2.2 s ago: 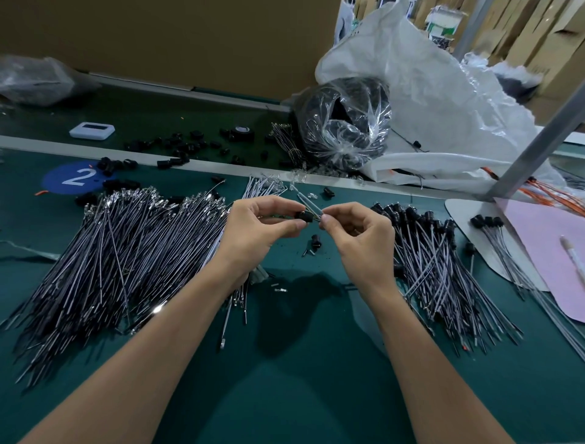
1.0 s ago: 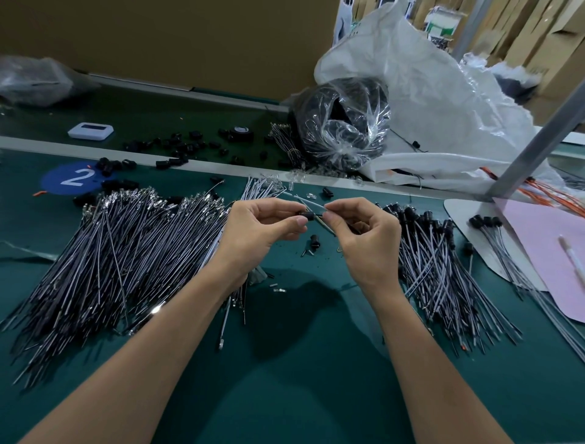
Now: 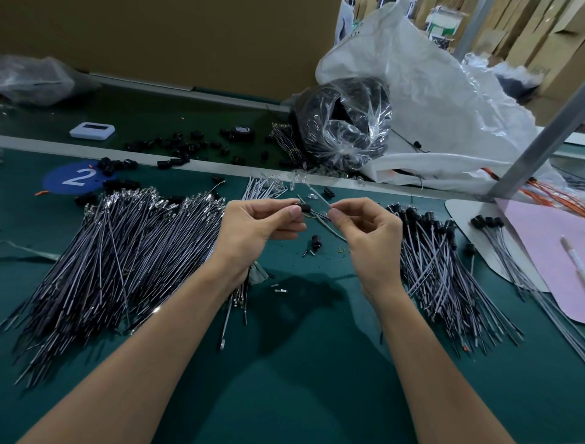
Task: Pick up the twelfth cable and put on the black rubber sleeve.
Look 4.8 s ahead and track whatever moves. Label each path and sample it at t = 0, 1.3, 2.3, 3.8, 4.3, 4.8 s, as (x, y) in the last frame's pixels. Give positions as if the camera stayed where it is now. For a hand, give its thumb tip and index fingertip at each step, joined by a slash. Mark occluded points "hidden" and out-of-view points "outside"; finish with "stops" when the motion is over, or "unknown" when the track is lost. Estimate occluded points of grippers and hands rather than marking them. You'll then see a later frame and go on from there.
grey and black wire pair: (325, 222) (318, 217) (326, 195) (318, 258) (312, 260) (311, 260)
black rubber sleeve: (303, 208) (311, 217) (387, 186) (299, 210) (296, 209) (295, 208)
left hand: (300, 211)/(302, 204) (307, 217)/(310, 212) (274, 207)/(287, 207) (294, 201)/(298, 196) (293, 196)/(294, 194) (290, 197)/(295, 192)
right hand: (330, 211)/(331, 208) (322, 220)/(319, 215) (383, 188)/(374, 184) (299, 224)/(296, 225) stops

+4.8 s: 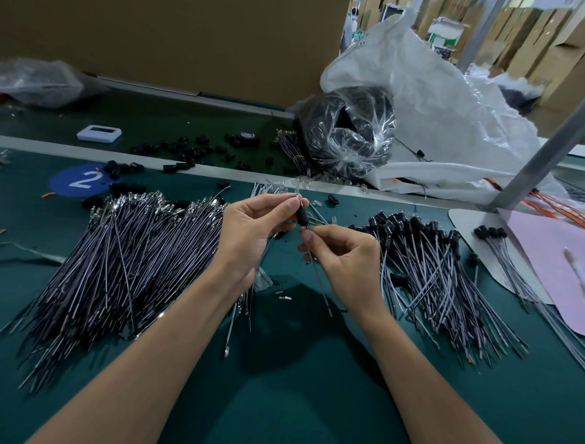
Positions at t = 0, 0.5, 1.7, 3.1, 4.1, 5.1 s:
grey and black wire pair: (316, 267) (318, 270) (322, 273) (253, 270) (283, 251) (284, 248)
black rubber sleeve: (302, 216) (303, 219) (315, 216) (289, 205) (310, 227) (313, 228)
left hand: (297, 205)/(302, 200) (300, 207)/(302, 203) (320, 229)/(323, 212) (294, 212)/(290, 206) (312, 237)/(313, 228) (313, 237)/(316, 222)
right hand: (305, 232)/(301, 233) (306, 234)/(301, 236) (312, 229)/(306, 223) (358, 205)/(346, 206) (317, 219)/(320, 213) (322, 226)/(322, 220)

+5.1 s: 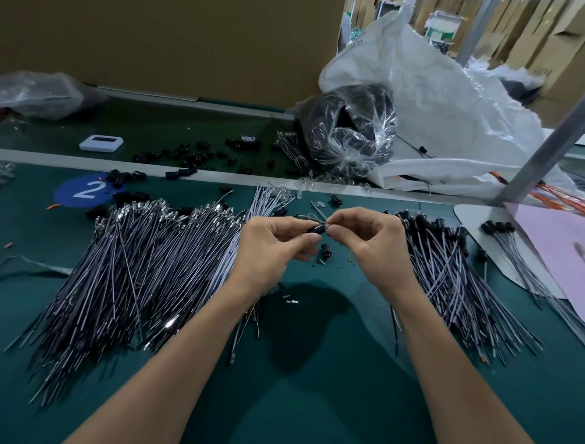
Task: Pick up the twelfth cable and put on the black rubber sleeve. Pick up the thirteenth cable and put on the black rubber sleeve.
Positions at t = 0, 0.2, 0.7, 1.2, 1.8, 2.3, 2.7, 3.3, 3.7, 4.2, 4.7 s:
grey and black wire pair: (289, 251) (293, 253) (294, 255) (295, 262) (296, 270) (414, 273) (534, 276) stops
black rubber sleeve: (318, 230) (324, 233) (323, 236) (324, 241) (350, 221) (433, 225) (493, 228) stops
grey wire with metal terminal: hidden hidden hidden hidden hidden hidden hidden (293, 247) (337, 249) (339, 249) (348, 255)
left hand: (318, 239)/(321, 224) (323, 243)/(327, 228) (322, 245)/(325, 229) (322, 247)/(326, 232) (334, 220)/(344, 220) (233, 176)/(260, 194) (218, 178)/(251, 197) (216, 180)/(244, 198) (200, 218)/(200, 207) (193, 235)/(204, 231) (334, 257)/(346, 261)
right hand: (327, 228)/(326, 222) (330, 235)/(331, 226) (328, 236)/(331, 229) (326, 242)/(328, 234) (357, 213)/(350, 213) (456, 197)/(458, 187) (273, 251)/(262, 249) (287, 225)/(284, 230) (331, 236)/(330, 235) (333, 234)/(332, 235) (343, 230)/(340, 231)

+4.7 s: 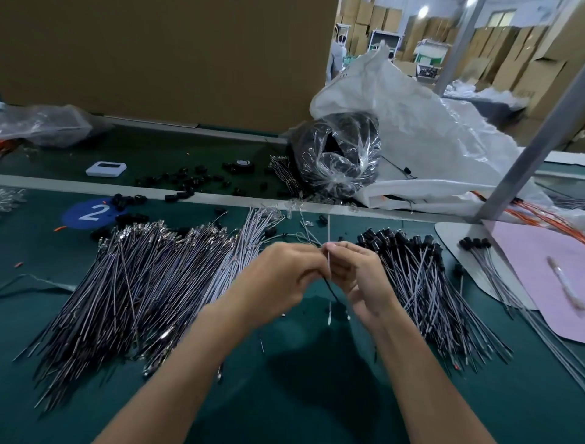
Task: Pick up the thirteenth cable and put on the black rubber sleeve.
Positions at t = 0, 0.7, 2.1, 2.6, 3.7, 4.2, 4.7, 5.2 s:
grey wire with metal terminal: (329, 270) (320, 263) (327, 253) (327, 253) (325, 255) (324, 254) stops
black wire with metal terminal: (325, 277) (326, 281) (315, 246) (315, 247) (313, 247) (316, 253) (327, 266) (313, 265)
black rubber sleeve: hidden hidden (276, 224) (284, 226) (295, 237) (304, 243) (301, 241) (278, 231)
left hand: (316, 272)/(326, 276) (314, 280)/(333, 282) (270, 227)/(277, 216) (278, 229)/(284, 218) (292, 240)/(297, 227) (301, 248)/(303, 234) (294, 236)/(299, 230) (270, 227)/(272, 220)
right hand: (325, 247)/(322, 249) (311, 255)/(314, 258) (317, 245)/(315, 248) (316, 245)/(315, 248) (314, 248)/(312, 251) (311, 248)/(311, 249) (317, 243)/(319, 245) (317, 253)/(320, 251)

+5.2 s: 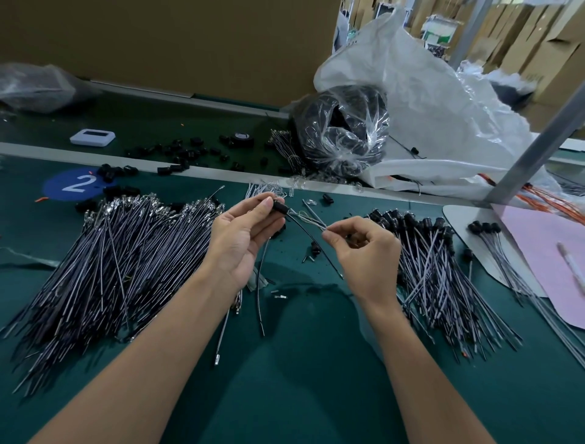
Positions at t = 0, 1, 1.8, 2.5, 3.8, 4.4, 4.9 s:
grey wire with metal terminal: (329, 231) (327, 238) (289, 208) (317, 279) (316, 272) stops
black wire with metal terminal: (318, 245) (322, 239) (289, 211) (326, 276) (321, 281) (316, 262) (314, 262)
black rubber sleeve: (281, 208) (308, 225) (327, 219) (312, 227) (299, 228) (297, 222) (295, 221)
left hand: (272, 203)/(275, 196) (300, 220)/(303, 213) (245, 196)/(246, 189) (309, 221)/(317, 221) (296, 213)/(289, 206) (292, 208)/(291, 202) (290, 206)/(291, 198)
right hand: (323, 232)/(326, 231) (316, 233)/(315, 230) (324, 225)/(329, 217) (310, 230)/(314, 218) (299, 243)/(298, 246) (305, 237)/(299, 247) (303, 238)/(295, 244)

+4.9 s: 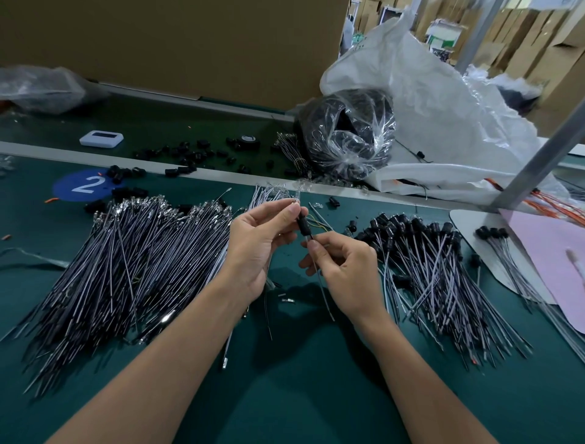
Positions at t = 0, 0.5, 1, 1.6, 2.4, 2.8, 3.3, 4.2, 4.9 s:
grey wire with metal terminal: (319, 276) (318, 276) (319, 276) (320, 276) (329, 288) (328, 289) (333, 281) (327, 282) (316, 277)
black wire with metal terminal: (322, 265) (320, 266) (321, 266) (322, 266) (334, 289) (335, 290) (335, 274) (331, 272) hidden
black rubber sleeve: (303, 224) (300, 223) (302, 224) (301, 225) (308, 230) (309, 230) (318, 222) (319, 218) (318, 212)
left hand: (299, 209)/(300, 202) (296, 206)/(298, 201) (298, 208)/(299, 202) (299, 209)/(301, 204) (305, 219)/(309, 216) (312, 223)/(312, 220) (332, 237)/(333, 219) (333, 231)/(333, 215) (330, 223)/(335, 218)
right hand: (311, 242)/(303, 247) (309, 243)/(301, 248) (310, 243)/(302, 248) (310, 245)/(301, 248) (308, 240)/(301, 239) (307, 241)/(299, 241) (317, 236)/(313, 233) (313, 236)/(308, 239) (310, 237)/(303, 233)

